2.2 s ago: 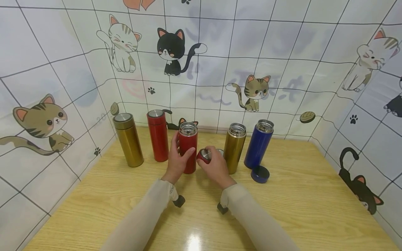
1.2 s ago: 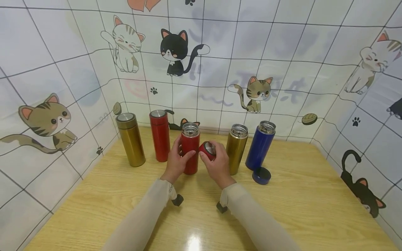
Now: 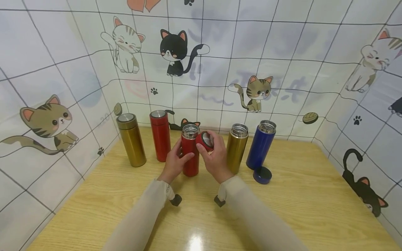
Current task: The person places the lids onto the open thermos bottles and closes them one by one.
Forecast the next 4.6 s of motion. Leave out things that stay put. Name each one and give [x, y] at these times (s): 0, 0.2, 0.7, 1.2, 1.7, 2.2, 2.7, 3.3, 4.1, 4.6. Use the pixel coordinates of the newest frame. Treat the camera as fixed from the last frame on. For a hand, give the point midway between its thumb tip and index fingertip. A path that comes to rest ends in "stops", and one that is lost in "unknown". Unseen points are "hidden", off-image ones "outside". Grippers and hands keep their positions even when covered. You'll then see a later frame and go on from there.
red thermos lid: [205, 141] [205, 139] [202, 133] [198, 128] [194, 128] [190, 130] stops
right hand: [205, 137] [205, 136] [202, 130] [195, 125] [190, 125] [186, 128] [187, 130] stops

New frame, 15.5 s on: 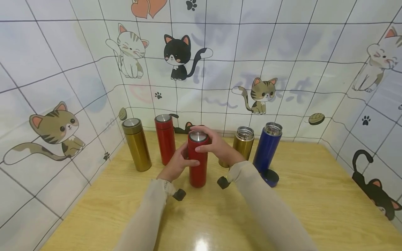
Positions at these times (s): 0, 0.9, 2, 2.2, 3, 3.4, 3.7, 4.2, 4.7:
red thermos bottle: [198, 164] [198, 165] [198, 162] [198, 160] [198, 155] [197, 153] [196, 152] [195, 150] [194, 148]
red thermos lid: [198, 138] [199, 139] [198, 136] [198, 135] [198, 131] [197, 129] [196, 128] [195, 126] [193, 125]
left hand: [202, 150] [202, 150] [202, 148] [202, 146] [200, 142] [199, 140] [200, 140] [198, 139] [196, 138]
right hand: [195, 139] [195, 139] [196, 135] [199, 133] [205, 139] [206, 144] [207, 147] [210, 153] [215, 159]

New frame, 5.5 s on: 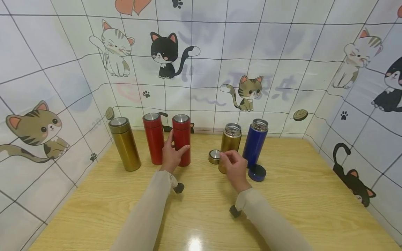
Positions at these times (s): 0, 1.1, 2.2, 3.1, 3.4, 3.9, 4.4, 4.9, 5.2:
gold thermos bottle: [230, 146] [230, 146] [229, 148] [221, 151] [218, 151] [213, 152] [208, 152] stops
left hand: [183, 136] [183, 137] [177, 142] [183, 148] [188, 149] [193, 148] stops
right hand: [224, 155] [238, 150] [234, 149] [225, 152] [222, 152] [217, 152] [213, 153] [211, 153] [217, 150]

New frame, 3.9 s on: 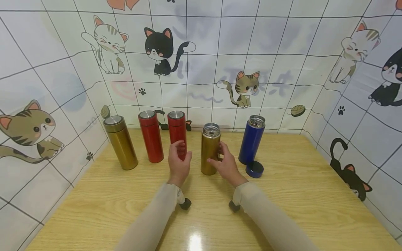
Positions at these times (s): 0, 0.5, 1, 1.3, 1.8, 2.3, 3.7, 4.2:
left hand: [189, 146] [192, 146] [192, 146] [190, 145] [187, 145] [191, 145] [205, 146] [205, 147]

